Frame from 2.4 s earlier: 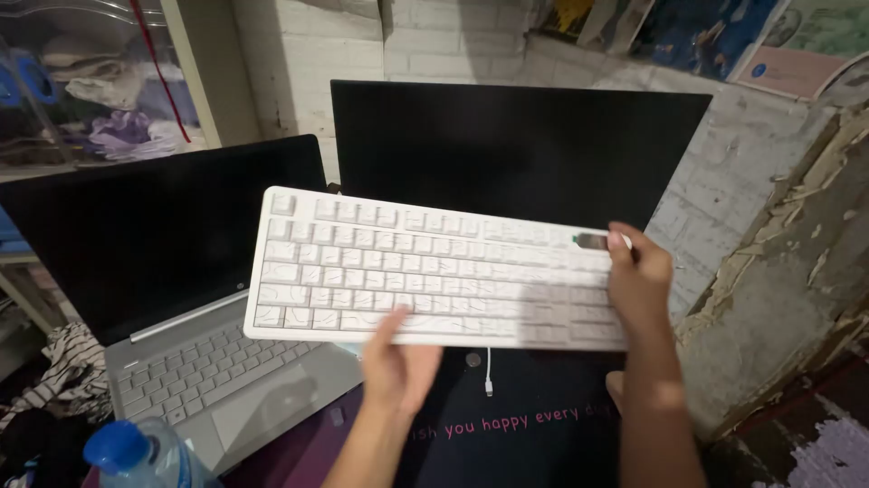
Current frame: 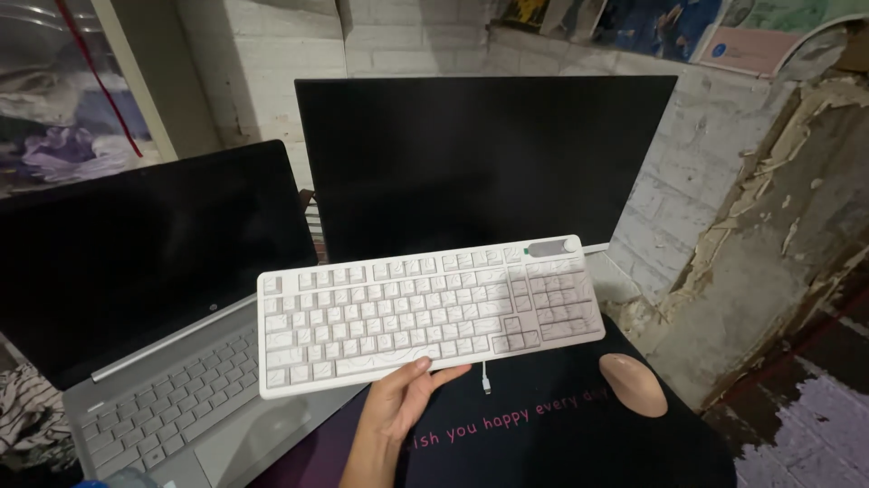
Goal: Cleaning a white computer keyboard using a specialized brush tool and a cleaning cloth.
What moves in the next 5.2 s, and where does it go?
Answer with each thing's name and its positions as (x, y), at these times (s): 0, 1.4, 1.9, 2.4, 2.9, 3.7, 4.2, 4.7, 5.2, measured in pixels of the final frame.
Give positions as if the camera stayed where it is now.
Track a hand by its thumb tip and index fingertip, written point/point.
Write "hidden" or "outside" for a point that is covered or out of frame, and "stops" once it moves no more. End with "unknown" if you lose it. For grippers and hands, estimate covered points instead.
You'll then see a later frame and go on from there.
white computer keyboard: (432, 316) (321, 305) (274, 275) (280, 281) (288, 285) (373, 294) (362, 299) stops
white cleaning brush with blue slider: hidden hidden (452, 287) (451, 286) (482, 270) (509, 210) (446, 216) (430, 234) (411, 240)
left hand: (425, 361)/(430, 324) (329, 355)/(331, 309) (279, 332)/(276, 286) (285, 337)/(281, 289) (297, 339)/(295, 290) (380, 346)/(386, 301) (375, 344)/(378, 304) stops
right hand: outside (551, 297)/(553, 286) (510, 298)/(508, 282) (438, 309)/(446, 271) (473, 289)/(483, 257) (542, 198)/(498, 192) (434, 240)/(459, 209) (426, 257)/(442, 231) (413, 270)/(409, 235)

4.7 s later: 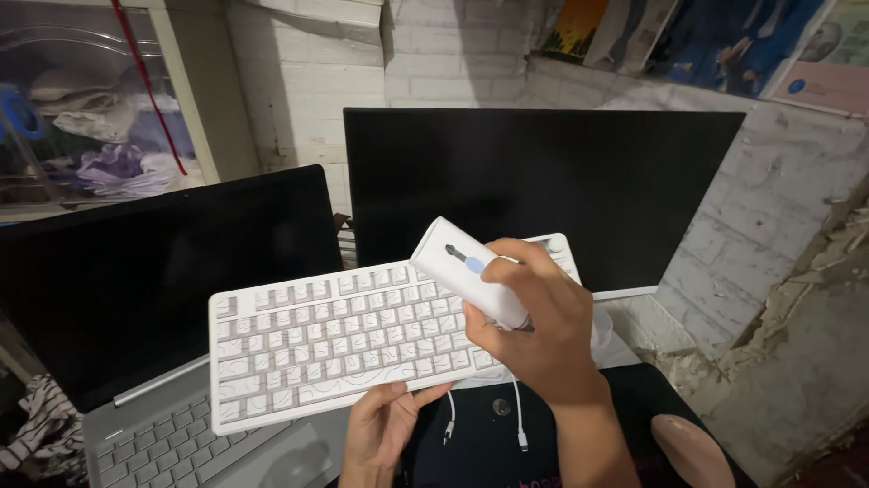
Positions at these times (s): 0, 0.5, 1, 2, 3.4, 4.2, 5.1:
white computer keyboard: (391, 333) (388, 333) (393, 337) (390, 340) (411, 307) (472, 314) (455, 313)
white cleaning brush with blue slider: (472, 274) (451, 280) (445, 284) (446, 323) (659, 253) (730, 295) (608, 217)
left hand: (400, 384)/(407, 338) (397, 379)/(403, 336) (400, 381)/(405, 337) (398, 378)/(398, 335) (391, 300)/(394, 284) (448, 306)/(449, 275) (434, 274)/(429, 251)
right hand: (468, 300)/(489, 274) (452, 313)/(452, 277) (453, 318)/(440, 273) (471, 377)/(450, 281) (670, 253)/(659, 215) (669, 260)/(696, 224) (539, 197)/(578, 163)

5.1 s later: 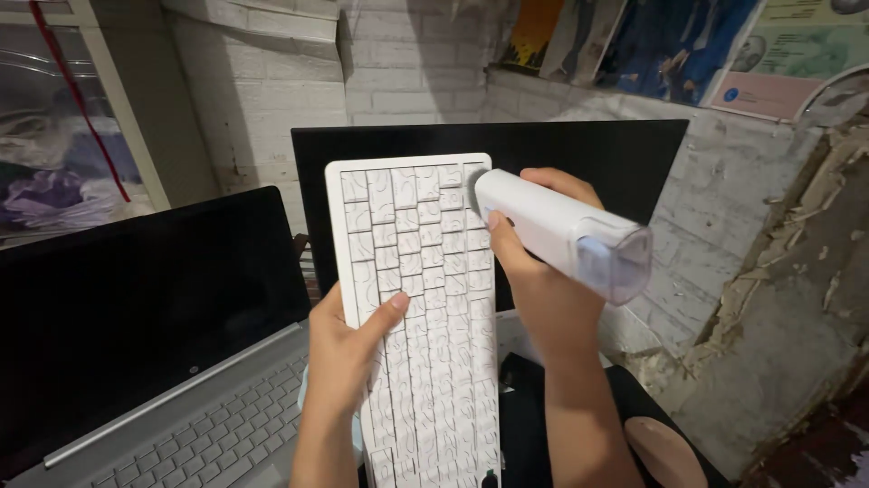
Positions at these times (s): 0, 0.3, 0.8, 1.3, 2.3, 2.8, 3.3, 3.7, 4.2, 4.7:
white computer keyboard: (424, 332) (421, 324) (418, 327) (422, 331) (438, 331) stops
white cleaning brush with blue slider: (559, 230) (560, 217) (524, 195) (521, 175) (582, 104) (603, 113) (630, 122) (612, 96) (617, 108) (603, 127)
left hand: (399, 295)/(394, 272) (396, 295)/(390, 272) (392, 293)/(387, 277) (397, 300)/(390, 278) (411, 300)/(404, 275) (420, 305)/(411, 278) (426, 310)/(414, 281) stops
right hand: (494, 215)/(527, 182) (500, 211)/(527, 182) (468, 205)/(492, 172) (470, 191)/(490, 164) (518, 152)/(545, 139) (530, 147)/(564, 138) (544, 159)/(579, 135) (534, 154)/(564, 130) (535, 153)/(561, 136) (524, 170)/(548, 153)

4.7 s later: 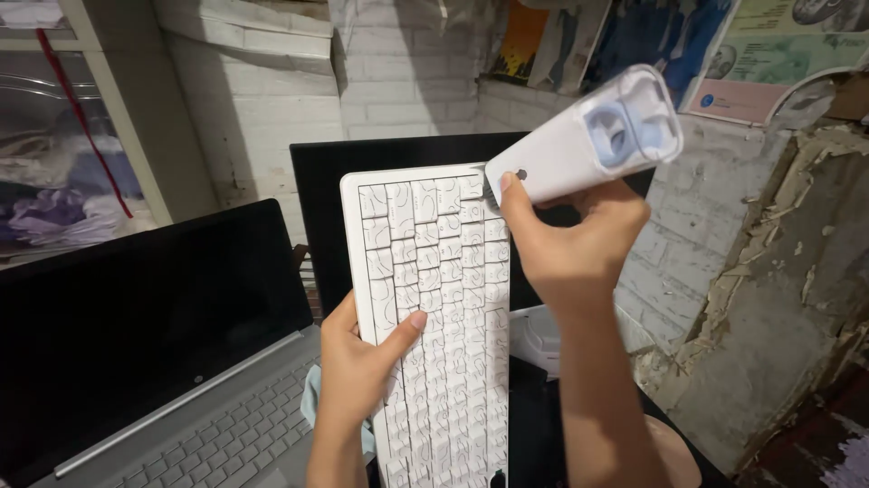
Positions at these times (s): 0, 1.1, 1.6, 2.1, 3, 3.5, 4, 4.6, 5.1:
white computer keyboard: (434, 336) (436, 333) (440, 335) (437, 333) (435, 333) (438, 334) (432, 334) (425, 343) (422, 350)
white cleaning brush with blue slider: (581, 140) (584, 164) (597, 161) (588, 171) (574, 194) (610, 233) (637, 263) (588, 246) (564, 241)
left hand: (420, 314)/(409, 285) (422, 312)/(408, 283) (425, 313)/(413, 283) (425, 309)/(413, 280) (425, 312)/(410, 282) (421, 315)/(410, 286) (416, 311)/(392, 265) (386, 294)/(386, 266) (388, 298)/(392, 279)
right hand: (510, 179)/(532, 164) (514, 194)/(543, 158) (523, 196)/(571, 145) (522, 200)/(552, 158) (522, 196)/(571, 167) (538, 212)/(589, 194) (572, 239)/(629, 237) (538, 234)/(593, 225) (526, 235)/(569, 218)

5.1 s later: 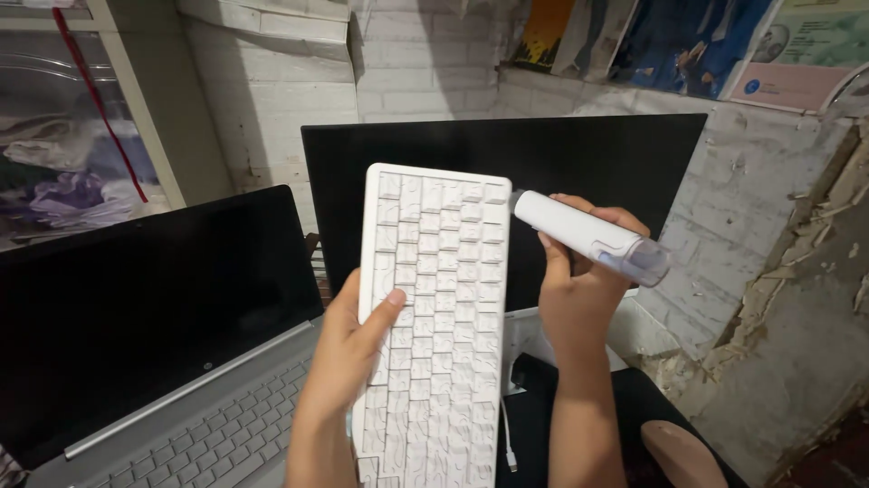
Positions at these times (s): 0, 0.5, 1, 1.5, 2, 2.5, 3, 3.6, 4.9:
white computer keyboard: (432, 346) (436, 340) (441, 338) (441, 339) (419, 353) (437, 364) (454, 360) (457, 351) (495, 386)
white cleaning brush with blue slider: (588, 236) (663, 235) (629, 228) (619, 221) (548, 218) (560, 218) (608, 215) (662, 223) (713, 275)
left hand: (398, 291)/(403, 270) (394, 294)/(396, 270) (423, 315)/(397, 248) (424, 312)/(399, 254) (401, 306)/(383, 268) (419, 306)/(406, 274) (425, 281)/(427, 263) (449, 259)/(456, 260) (513, 329)/(480, 341)
right hand: (546, 229)/(594, 211) (594, 237)/(670, 208) (575, 238)/(665, 184) (568, 242)/(645, 180) (516, 233)/(568, 190) (529, 236)/(580, 197) (567, 241)/(636, 201) (631, 231)/(683, 214) (676, 273)/(755, 272)

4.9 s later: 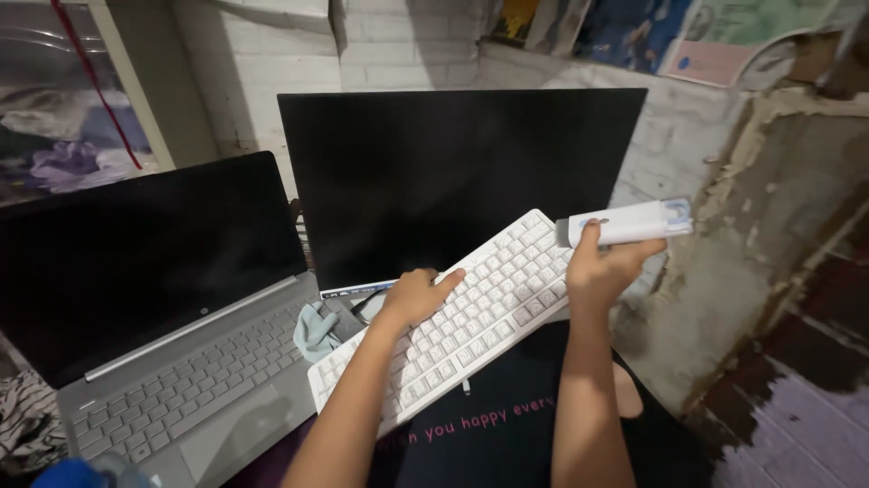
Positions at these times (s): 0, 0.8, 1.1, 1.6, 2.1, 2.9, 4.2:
white computer keyboard: (448, 321) (437, 392) (433, 394) (427, 427) (421, 397) (397, 279) (323, 318)
white cleaning brush with blue slider: (625, 224) (614, 322) (610, 320) (598, 311) (622, 296) (596, 335) (552, 331)
left hand: (463, 272)/(439, 286) (476, 330)/(444, 348) (476, 333)/(446, 348) (480, 367)/(439, 392) (457, 325)/(432, 353) (332, 259)/(375, 245) (328, 257)/(356, 270)
right hand: (596, 222)/(657, 220) (587, 321)/(643, 318) (585, 322)/(632, 318) (574, 314)/(627, 302) (606, 299)/(636, 286) (590, 341)/(575, 322) (541, 347)/(518, 322)

